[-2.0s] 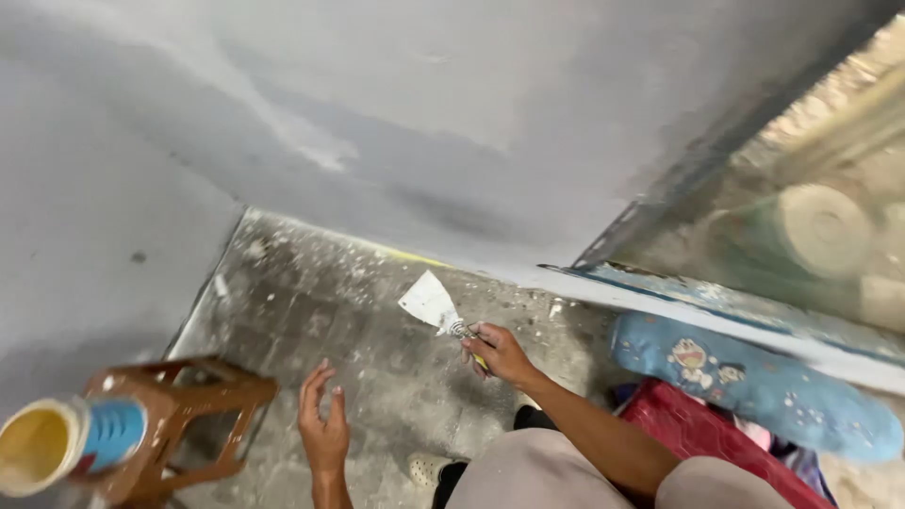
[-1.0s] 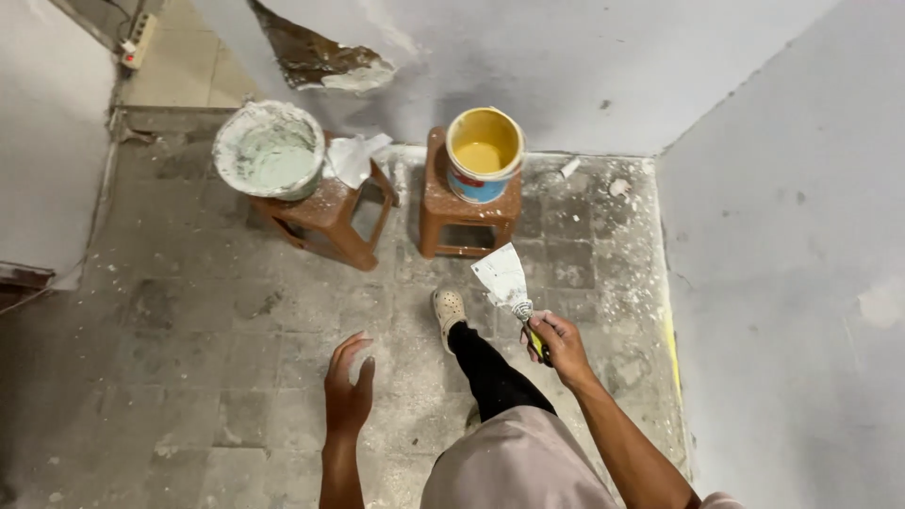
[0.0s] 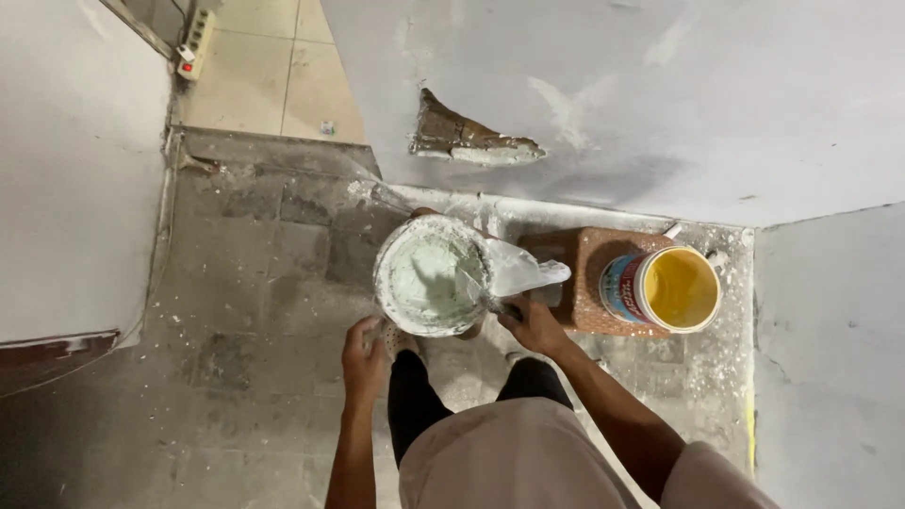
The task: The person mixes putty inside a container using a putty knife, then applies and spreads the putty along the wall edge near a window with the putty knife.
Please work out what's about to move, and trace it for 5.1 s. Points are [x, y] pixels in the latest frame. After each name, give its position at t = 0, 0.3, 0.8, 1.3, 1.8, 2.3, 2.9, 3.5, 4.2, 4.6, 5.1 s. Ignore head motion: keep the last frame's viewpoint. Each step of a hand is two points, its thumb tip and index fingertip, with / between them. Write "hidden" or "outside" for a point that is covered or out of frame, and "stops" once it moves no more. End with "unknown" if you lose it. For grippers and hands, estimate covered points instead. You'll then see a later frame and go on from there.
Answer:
putty knife with yellow and black handle: [484, 296] [448, 272] [447, 253] [444, 257] [431, 270] [439, 253] [424, 261] [414, 249] [416, 244] [436, 254] [412, 261]
left hand: [379, 337]/[373, 318] [380, 273]/[367, 257] [373, 267]/[370, 256] [374, 265]/[370, 260] [372, 261]/[368, 256] [369, 259]/[367, 255] [370, 258]/[368, 253] [372, 260]/[368, 255] [374, 255]/[372, 250] [378, 260]/[372, 254] [374, 253]/[372, 249]
right hand: [501, 316]/[502, 303] [457, 277]/[455, 277] [462, 264]/[465, 264] [449, 283]/[460, 273] [448, 278]/[451, 276] [446, 258]/[453, 264] [432, 281]/[428, 270] [421, 264]/[424, 260] [429, 264]/[427, 248] [450, 276]/[434, 267] [426, 278]/[419, 261]

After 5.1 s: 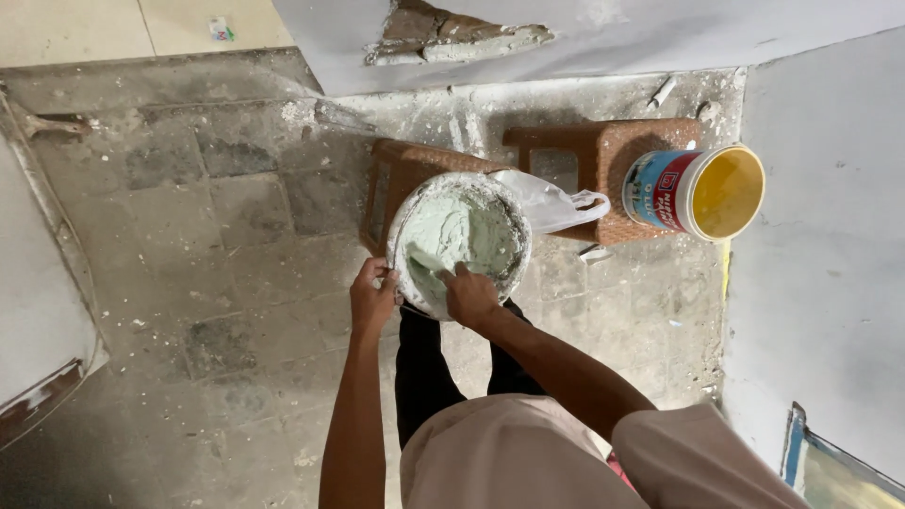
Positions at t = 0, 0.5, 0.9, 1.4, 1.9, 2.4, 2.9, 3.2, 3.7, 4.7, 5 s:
putty knife with yellow and black handle: [436, 269] [431, 246] [449, 254] [424, 257] [430, 245] [461, 266] [472, 264] [462, 248] [473, 245] [458, 287] [453, 261]
left hand: [395, 271]/[391, 264] [395, 271]/[392, 264] [395, 271]/[388, 264] [394, 275]/[391, 269] [399, 278]/[395, 271] [397, 281]/[392, 275] [400, 287]/[395, 278] stops
right hand: [455, 287]/[442, 267] [442, 256]/[440, 254] [463, 270]/[456, 261] [437, 288]/[436, 269] [439, 268]/[435, 256] [484, 284]/[462, 264] [484, 293]/[481, 272] [481, 275]/[472, 257] [493, 273]/[484, 245] [466, 294]/[468, 303] [471, 289]/[460, 270]

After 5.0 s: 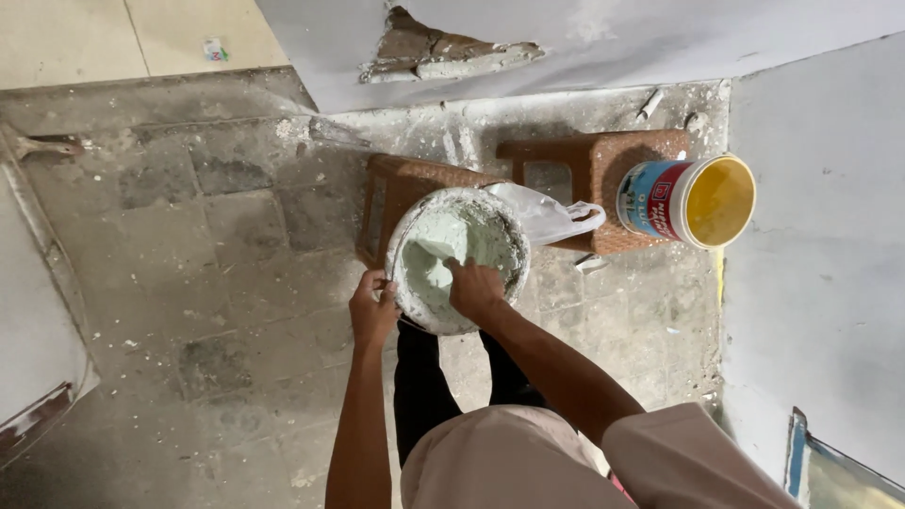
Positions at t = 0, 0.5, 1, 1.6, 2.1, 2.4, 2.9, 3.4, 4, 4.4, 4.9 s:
putty knife with yellow and black handle: [443, 256] [462, 270] [445, 280] [458, 259] [462, 259] [467, 245] [465, 266] [483, 269] [453, 292] [461, 292] [488, 286]
right hand: [460, 284]/[450, 266] [486, 287]/[467, 276] [477, 293]/[454, 286] [479, 271]/[464, 268] [467, 266]/[466, 258] [478, 261]/[477, 243] [477, 284]/[476, 261] [488, 271]/[491, 271] [471, 313]/[462, 297] [479, 312]/[469, 287] [506, 310]/[498, 287]

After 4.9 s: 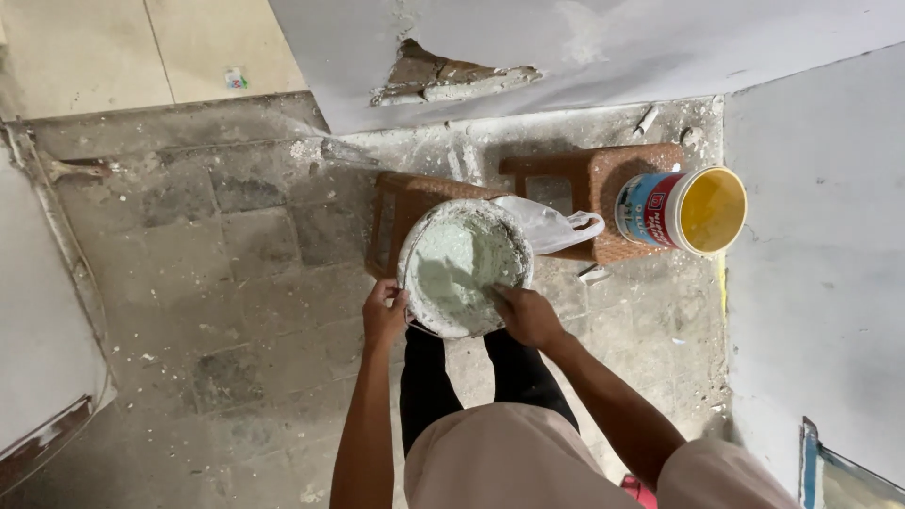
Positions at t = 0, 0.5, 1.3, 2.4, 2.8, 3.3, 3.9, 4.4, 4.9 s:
putty knife with yellow and black handle: [482, 288] [496, 302] [526, 268] outside outside outside outside outside outside
left hand: [406, 291]/[402, 285] [401, 291]/[395, 284] [359, 245]/[352, 228] [845, 396]/[854, 391] [812, 427]/[821, 427] outside outside outside outside
right hand: [501, 311]/[492, 288] [519, 322]/[507, 322] [536, 294]/[528, 307] outside outside outside outside outside outside

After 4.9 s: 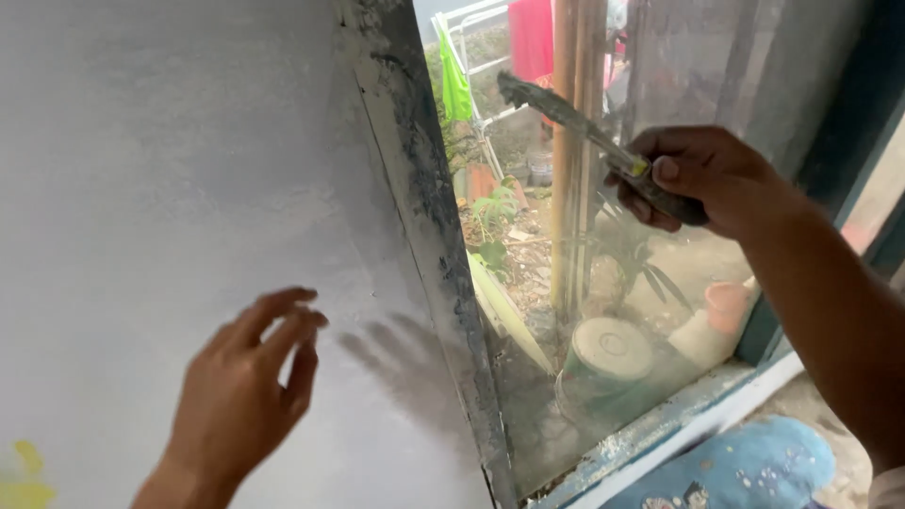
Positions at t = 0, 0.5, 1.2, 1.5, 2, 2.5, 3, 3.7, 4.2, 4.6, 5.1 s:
putty knife with yellow and black handle: [594, 136] [509, 64] [463, 19] [464, 17] outside outside outside [476, 15] [487, 18] [499, 7] [490, 5]
left hand: [313, 343]/[326, 329] [272, 206]/[282, 192] [272, 193]/[285, 163] [274, 200]/[287, 167] [278, 200]/[282, 173] [269, 209]/[273, 181] [266, 222]/[270, 199] [290, 240]/[294, 219] [287, 264]/[289, 238] stops
right hand: [649, 158]/[617, 179] [566, 69]/[547, 50] [510, 14]/outside [505, 3]/outside outside outside outside [516, 3]/[518, 2] [529, 10]/[529, 7] outside outside

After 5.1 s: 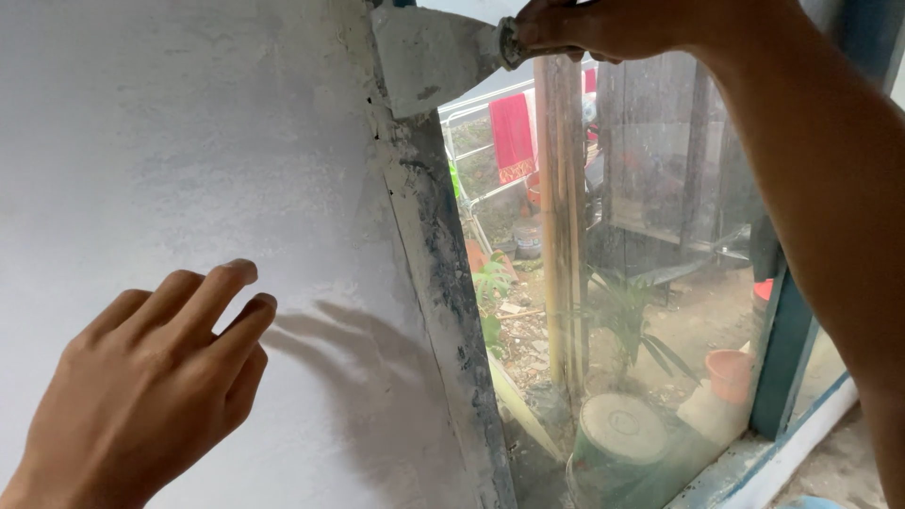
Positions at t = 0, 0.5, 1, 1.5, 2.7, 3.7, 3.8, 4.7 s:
putty knife with yellow and black handle: [484, 49] [483, 49] [493, 137] [466, 151] [474, 179] [483, 195] [486, 185] [505, 188]
left hand: [251, 352]/[253, 314] [245, 367]/[250, 328] [254, 392]/[259, 355] [295, 367]/[307, 341] [272, 386]/[277, 365] [276, 390]/[285, 366] [280, 392]/[287, 368] [276, 403]/[282, 376]
right hand: [532, 32]/[530, 33] [517, 37]/[528, 48] [534, 131]/[530, 114] [505, 144]/[502, 136] [515, 177]/[509, 175] [539, 213]/[524, 229] [535, 211]/[520, 220] [547, 194]/[535, 229]

